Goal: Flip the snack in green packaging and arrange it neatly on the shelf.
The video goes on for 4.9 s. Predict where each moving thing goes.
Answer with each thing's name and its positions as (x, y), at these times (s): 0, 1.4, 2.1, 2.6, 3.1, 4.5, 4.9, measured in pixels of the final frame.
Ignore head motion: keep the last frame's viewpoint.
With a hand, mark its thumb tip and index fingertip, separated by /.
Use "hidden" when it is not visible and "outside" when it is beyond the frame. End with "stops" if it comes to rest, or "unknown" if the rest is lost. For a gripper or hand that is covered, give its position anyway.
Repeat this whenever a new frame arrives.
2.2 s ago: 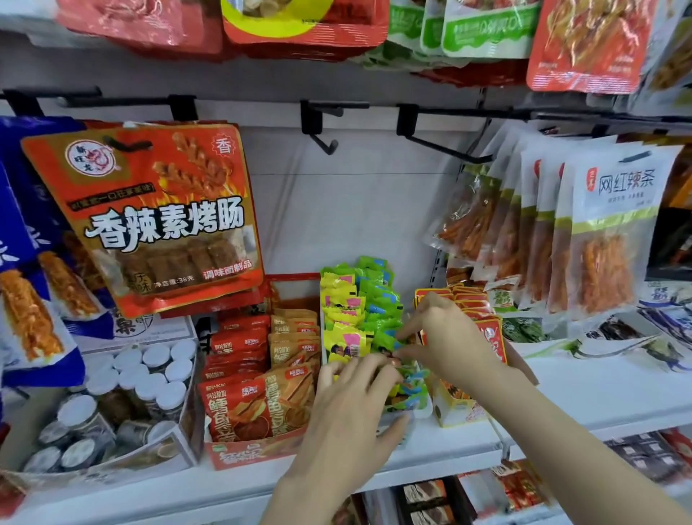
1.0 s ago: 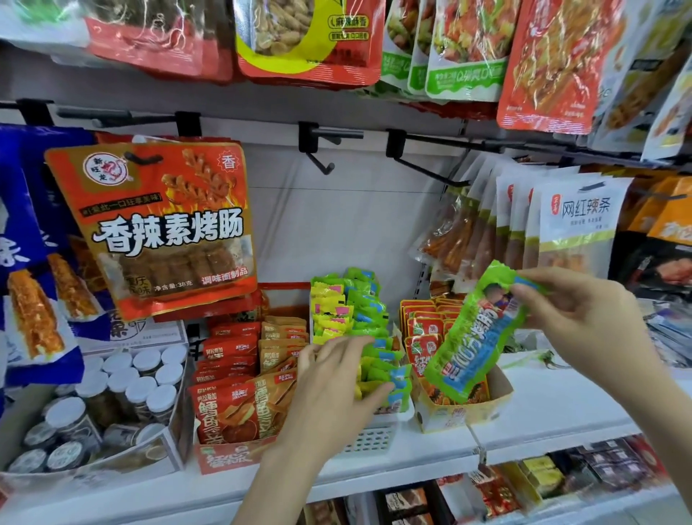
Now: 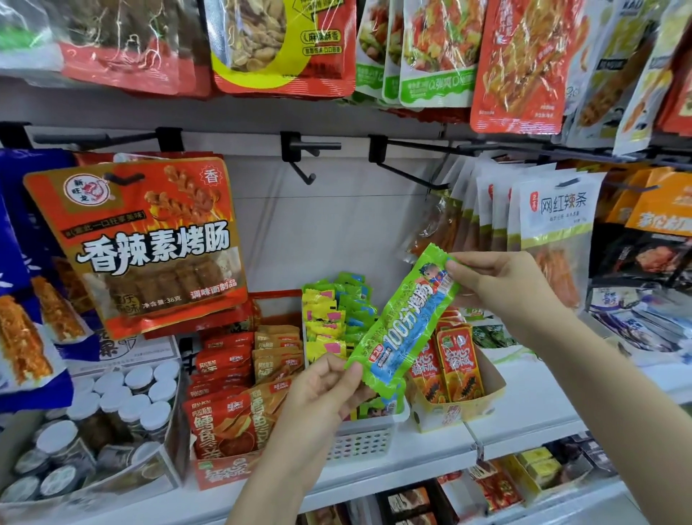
green sausage snack packet: (407, 319) (392, 321) (450, 287) (414, 324) (374, 350) hidden hidden
green sausage snack packet: hidden hidden hidden hidden hidden (381, 340) (413, 294)
left hand: (362, 369)/(358, 379) (369, 365)/(365, 333) (402, 394)/(366, 322) (401, 405)/(386, 368) (395, 412)/(376, 367) (387, 404)/(373, 365) (342, 341)/(335, 328)
right hand: (445, 264)/(437, 257) (456, 273)/(426, 268) (479, 275)/(487, 249) (439, 303)/(442, 277) (377, 356)/(382, 347) (389, 318)/(408, 326) (444, 251)/(436, 241)

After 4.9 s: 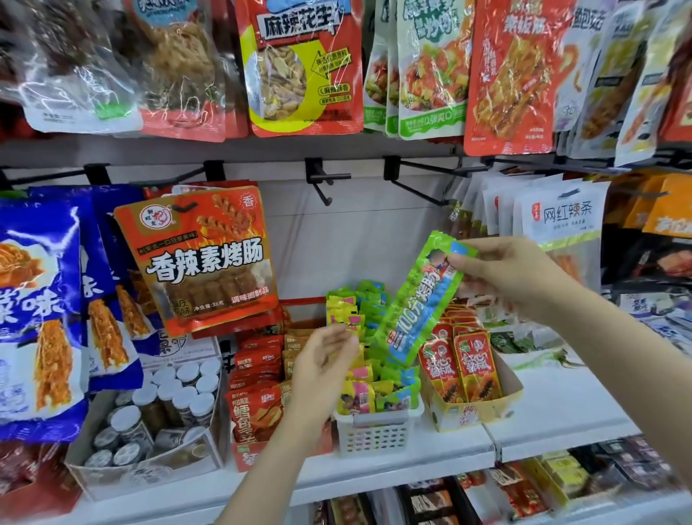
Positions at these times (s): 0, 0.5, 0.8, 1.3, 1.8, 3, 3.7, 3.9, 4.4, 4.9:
green sausage snack packet: (422, 299) (409, 313) (410, 308) (348, 359) (378, 395) (410, 347) (600, 450) (596, 408) (598, 390) (552, 406)
left hand: (358, 341)/(353, 329) (375, 358)/(363, 350) (356, 342)/(362, 346) (332, 322)/(338, 325) (367, 321)/(367, 329) (417, 344)/(424, 356) (523, 401)/(526, 397) (531, 393)/(541, 393) (460, 368)/(468, 359) (390, 373)/(374, 335)
right hand: (448, 260)/(442, 251) (448, 276)/(440, 270) (451, 276)/(443, 265) (395, 407)/(379, 403) (387, 319)/(375, 327) (404, 376)/(400, 359) (578, 440)/(573, 453) (574, 400)/(578, 414) (541, 381)/(535, 376) (405, 356)/(395, 342)

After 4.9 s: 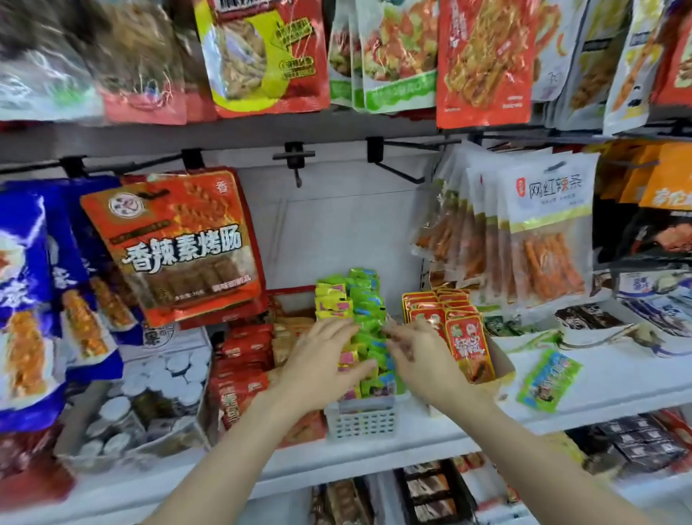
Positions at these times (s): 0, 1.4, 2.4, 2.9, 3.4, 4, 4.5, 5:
green sausage snack packet: hidden (374, 315) (422, 332) (401, 337) (393, 334) (394, 333) (387, 319) (429, 269)
left hand: (374, 357)/(360, 320) (376, 367)/(361, 339) (398, 390)/(398, 376) (368, 385)/(373, 390) (381, 392)/(382, 359) (358, 360)/(366, 340) (358, 371)/(353, 332) (324, 329)/(338, 316)
right hand: (390, 340)/(382, 326) (389, 283)/(390, 287) (463, 265)/(459, 270) (443, 273)/(440, 279) (440, 268)/(405, 273) (424, 290)/(412, 279) (445, 269)/(403, 284) (441, 257)/(438, 254)

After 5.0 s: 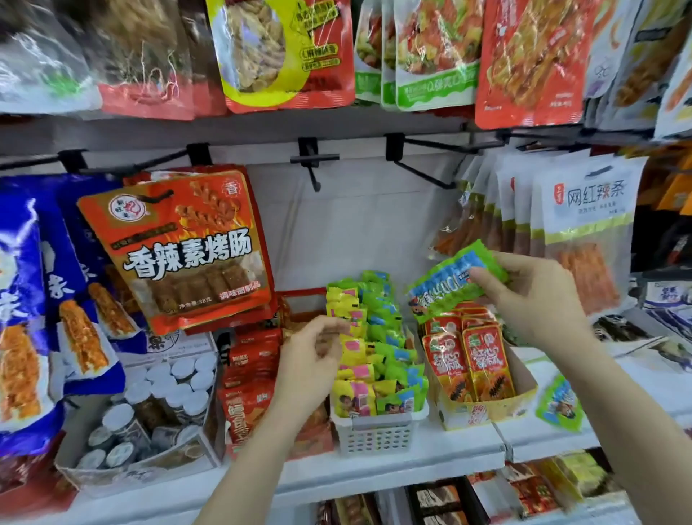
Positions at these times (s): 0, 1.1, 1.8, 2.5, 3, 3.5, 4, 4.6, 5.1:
green sausage snack packet: (454, 281) (412, 312) (382, 339) hidden hidden hidden hidden hidden hidden
green sausage snack packet: hidden hidden hidden (384, 340) (387, 319) (426, 281) (435, 282) (407, 296) (403, 283)
left hand: (337, 340)/(353, 327) (397, 376)/(388, 352) (394, 383)/(381, 357) (395, 383)/(377, 364) (395, 382)/(382, 357) (411, 365)/(379, 310) (392, 329)/(376, 296) (368, 330)/(371, 338) (370, 328)/(389, 326)
right hand: (468, 270)/(465, 265) (428, 295)/(424, 290) (379, 345)/(379, 348) (384, 342)/(398, 327) (393, 297)/(403, 285) (449, 237)/(454, 230) (460, 242)/(461, 237) (438, 247)/(437, 243) (430, 235)/(425, 229)

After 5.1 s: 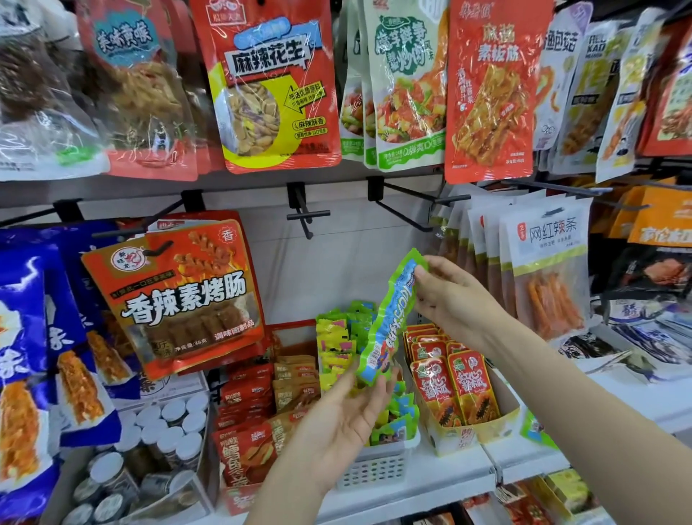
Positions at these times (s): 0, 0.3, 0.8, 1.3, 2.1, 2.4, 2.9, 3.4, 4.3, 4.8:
green sausage snack packet: (390, 317) (383, 329) (371, 338) (372, 328) (418, 303) (398, 333) (373, 362) hidden hidden hidden
green sausage snack packet: hidden hidden hidden hidden hidden hidden hidden (370, 353) (375, 351) (431, 305)
left hand: (362, 362)/(380, 358) (366, 375)/(360, 354) (358, 389)/(345, 356) (354, 363)/(354, 343) (392, 384)/(372, 355) (387, 392)/(370, 371) (384, 391)/(373, 378) (385, 391)/(369, 381) (386, 394)/(369, 380) (394, 372)/(369, 343)
right hand: (413, 272)/(407, 266) (411, 274)/(393, 274) (392, 297)/(394, 290) (401, 285)/(386, 264) (436, 283)/(440, 273) (409, 311)/(410, 308) (373, 367)/(375, 348) (378, 347)/(374, 348) (391, 334)/(394, 334) (456, 278)/(463, 280)

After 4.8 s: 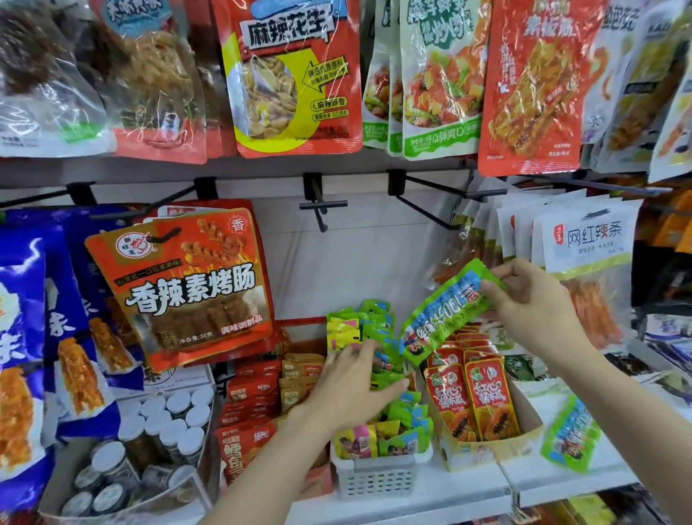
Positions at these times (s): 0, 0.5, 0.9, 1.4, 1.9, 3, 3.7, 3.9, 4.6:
green sausage snack packet: (452, 310) (410, 317) (396, 333) (390, 332) (393, 340) (395, 323) (435, 319) (423, 338) (386, 360)
left hand: (408, 379)/(381, 345) (386, 359)/(381, 345) (361, 365)/(349, 380) (370, 369)/(394, 368) (384, 410)/(372, 355) (363, 355)/(355, 320) (396, 379)/(377, 358) (393, 389)/(376, 374) (394, 390)/(378, 371)
right hand: (482, 281)/(489, 284) (444, 278)/(442, 279) (438, 289)/(436, 290) (428, 282)/(418, 280) (420, 291)/(409, 296) (433, 305)/(428, 298) (462, 308)/(455, 295) (447, 325)/(442, 316) (391, 351)/(394, 343)

